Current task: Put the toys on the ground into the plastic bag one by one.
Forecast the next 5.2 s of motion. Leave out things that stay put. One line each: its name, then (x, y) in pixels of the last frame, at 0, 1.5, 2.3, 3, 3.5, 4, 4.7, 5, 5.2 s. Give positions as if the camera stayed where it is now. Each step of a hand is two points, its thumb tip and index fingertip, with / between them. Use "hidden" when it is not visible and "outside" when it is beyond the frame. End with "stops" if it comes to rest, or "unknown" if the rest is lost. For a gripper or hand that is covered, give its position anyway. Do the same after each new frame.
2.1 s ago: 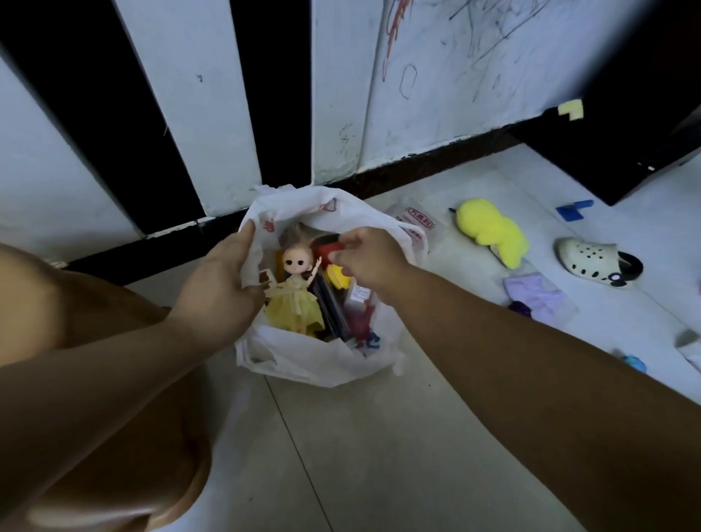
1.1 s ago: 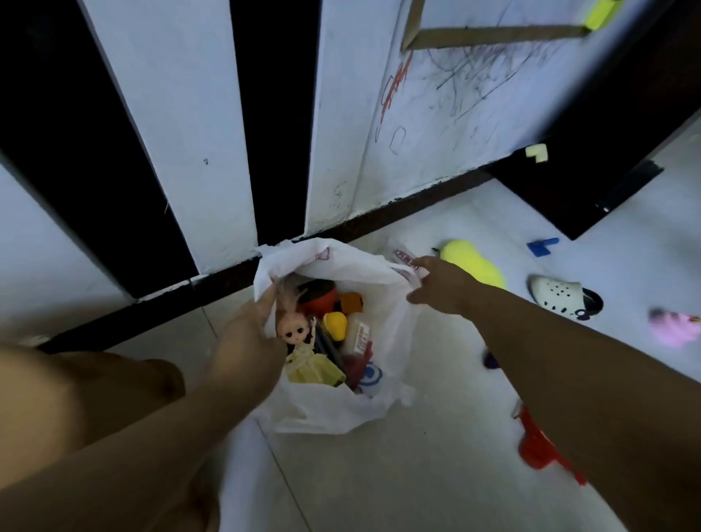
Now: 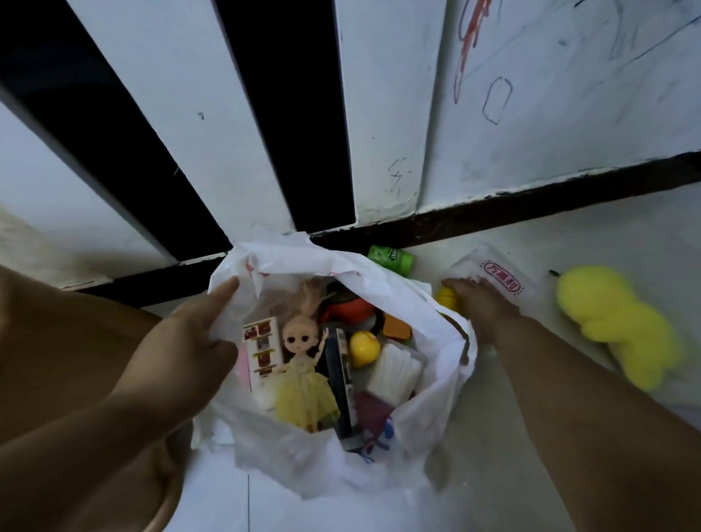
white plastic bag: (334, 367) (335, 375) (345, 373) (336, 386) (344, 376) (347, 373) (340, 382) (322, 391) (320, 384)
small yellow toy pepper: (446, 297) (398, 325) stops
translucent packet with red print: (493, 279) (526, 312) (522, 328) (323, 348) (352, 388) stops
yellow plush duck: (619, 321) (619, 321) (619, 321) (619, 321) (619, 321) (616, 333) (585, 342) (336, 364) (280, 348)
left hand: (225, 339)/(238, 269) (238, 340)/(262, 271) (263, 332)/(281, 263) (241, 343)/(252, 267) (255, 332)/(268, 265) (266, 333)/(286, 268) (253, 344)/(271, 272) (229, 351)/(240, 267) (213, 345)/(232, 256)
right hand: (439, 301)/(441, 278) (533, 326)/(544, 314) (542, 345)/(526, 327) (357, 380)/(336, 326) (571, 352)/(596, 303) (573, 361)/(615, 351) (599, 353)/(546, 325) (346, 343)/(338, 334) (294, 336)/(298, 321)

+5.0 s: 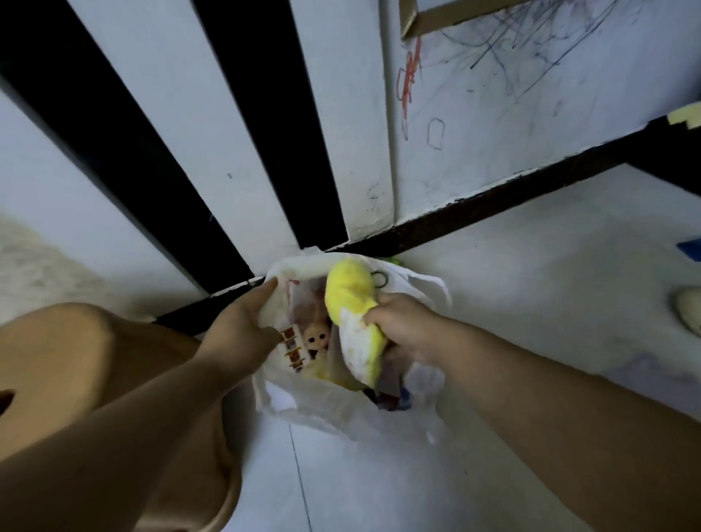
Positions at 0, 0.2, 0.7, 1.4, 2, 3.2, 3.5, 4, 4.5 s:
white plastic bag: (348, 351) (345, 345) (343, 350) (385, 292) (571, 205) (637, 239) (637, 246) (624, 243) (597, 243)
yellow plush duck: (356, 316) (317, 317) (572, 206) stops
dark purple toy grapes: (597, 393) (597, 393) (597, 393) (597, 393) (597, 393) (597, 393) (597, 393) (634, 357) (638, 308)
left hand: (278, 330)/(276, 272) (267, 327)/(269, 265) (270, 350)/(265, 351) (290, 216)/(307, 225) (504, 137)/(497, 146) (552, 204)/(547, 215) (554, 213)/(552, 223) (553, 217)/(557, 224) (554, 225)/(555, 226)
right hand: (359, 315)/(352, 313) (320, 323)/(319, 315) (409, 305)/(418, 309) (499, 150)/(493, 133) (700, 84)/outside outside (633, 394)/(609, 381) (614, 347)/(641, 327) outside

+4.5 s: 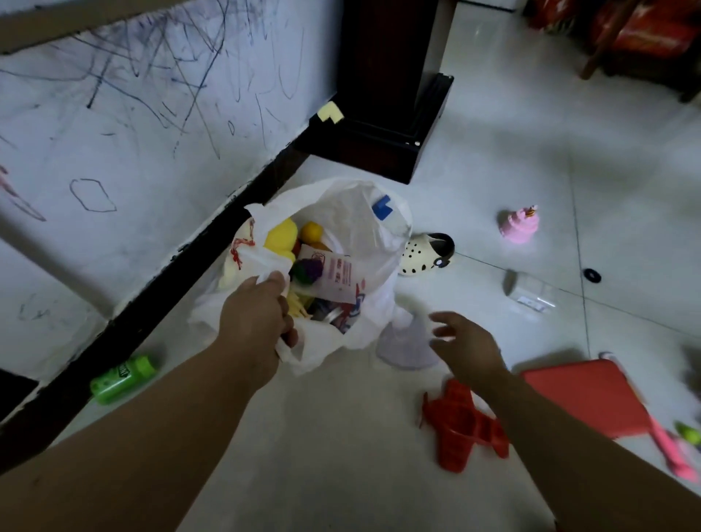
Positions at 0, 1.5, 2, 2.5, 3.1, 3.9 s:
purple mask in clear wrapper: (407, 342) (407, 342) (407, 342) (451, 356) (322, 271) (320, 291)
left hand: (277, 271)/(280, 269) (278, 268)/(282, 275) (288, 265)/(291, 273) (289, 270)/(295, 280) (268, 263)/(280, 284) (268, 263)/(280, 281)
right hand: (431, 340)/(429, 313) (405, 325)/(403, 312) (420, 353)/(455, 353) (469, 373)/(470, 370) (338, 285)/(340, 275) (348, 287)/(356, 281)

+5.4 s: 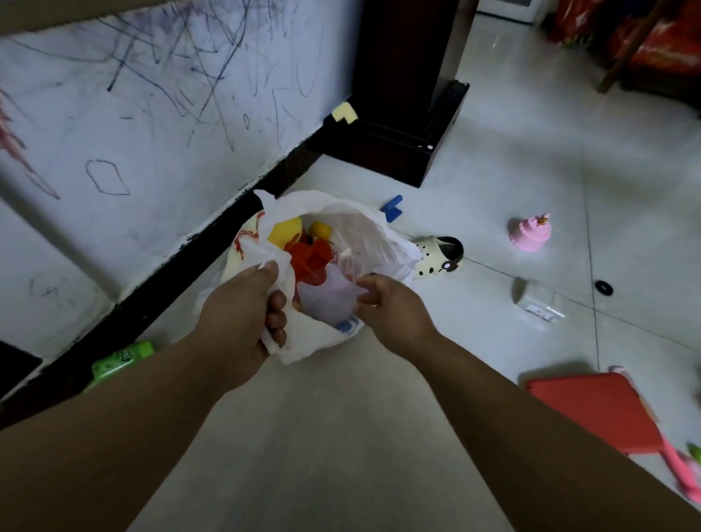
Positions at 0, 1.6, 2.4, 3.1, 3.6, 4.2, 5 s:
white plastic bag: (318, 272) (337, 291) (315, 286) (304, 269) (313, 267) (409, 285) (534, 329)
purple mask in clear wrapper: (331, 296) (474, 356) stops
red and yellow flat case: (597, 410) (586, 403) (345, 280) (513, 358) stops
left hand: (274, 259)/(281, 270) (295, 294)/(307, 299) (258, 296)/(271, 301) (240, 263)/(253, 261) (250, 249)/(265, 241) (338, 191)/(350, 158) (447, 266)/(433, 267)
right hand: (356, 303)/(354, 279) (578, 398)/(615, 427) (368, 274)/(364, 272) (387, 251)/(413, 205) (397, 262)/(411, 262) (498, 145)/(496, 121) (647, 296)/(643, 300)

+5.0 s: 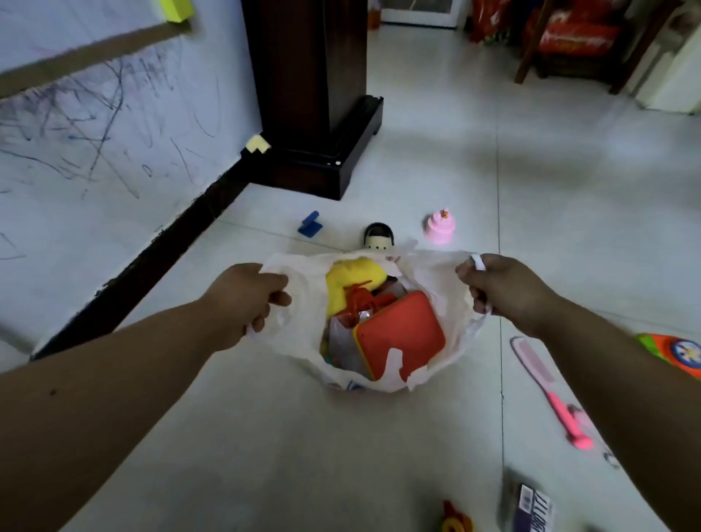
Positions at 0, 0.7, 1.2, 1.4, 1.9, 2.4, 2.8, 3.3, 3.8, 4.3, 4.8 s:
white plastic bag: (370, 318) (359, 333) (355, 338) (346, 339) (338, 346) (354, 356) (352, 350) (363, 354) (372, 365) (364, 358) (362, 367)
colorful building block car: (456, 519) (456, 519) (402, 465) (380, 356) (337, 360) stops
orange toy carrot: outside outside outside outside outside outside (397, 362) hidden hidden hidden hidden
small box with barcode label: (532, 509) (532, 509) (532, 509) (532, 509) (532, 509) (532, 509) (530, 507) (527, 505) (524, 503) (430, 377) hidden
left hand: (286, 276)/(284, 278) (308, 295)/(311, 297) (292, 312)/(307, 309) (289, 321)/(307, 312) (280, 313)/(293, 303) (295, 320)/(311, 308) (290, 315)/(304, 302) (304, 323)/(314, 311) (316, 322)/(323, 313) (318, 328)/(317, 314) (319, 353)/(322, 343)
right hand: (460, 274)/(458, 278) outside/(480, 474) (385, 495)/(389, 469) (362, 362)/(358, 364) (435, 453)/(441, 435) outside (373, 376)/(368, 376) (438, 434)/(442, 409) (490, 513)/(517, 498) (400, 398)/(439, 358) (382, 358)/(384, 324)

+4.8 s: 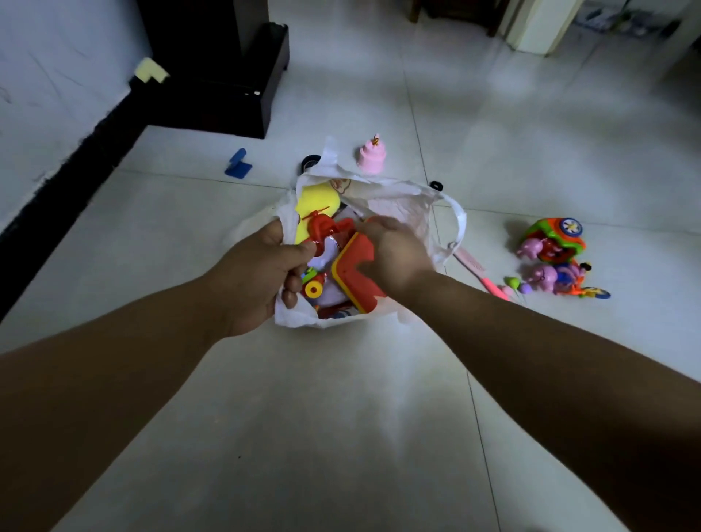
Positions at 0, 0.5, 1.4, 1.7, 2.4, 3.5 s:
white plastic bag: (356, 250) (366, 247) (472, 279) (472, 281) (462, 276) (457, 268)
small tan animal figure: (549, 378) (549, 378) (545, 373) (536, 304) hidden hidden
toy balloon bunch: (516, 286) (516, 286) (516, 286) (516, 286) (519, 287) (471, 279)
left hand: (313, 245)/(311, 237) (336, 230)/(326, 238) (410, 269)/(431, 265) (411, 276)/(430, 274) (413, 256)/(421, 254) (396, 260)/(408, 246)
right hand: (362, 256)/(356, 227) (500, 203)/(485, 201) (538, 389)/(525, 365) (512, 300)/(501, 299) (534, 310)/(526, 302) (490, 296)/(500, 296)

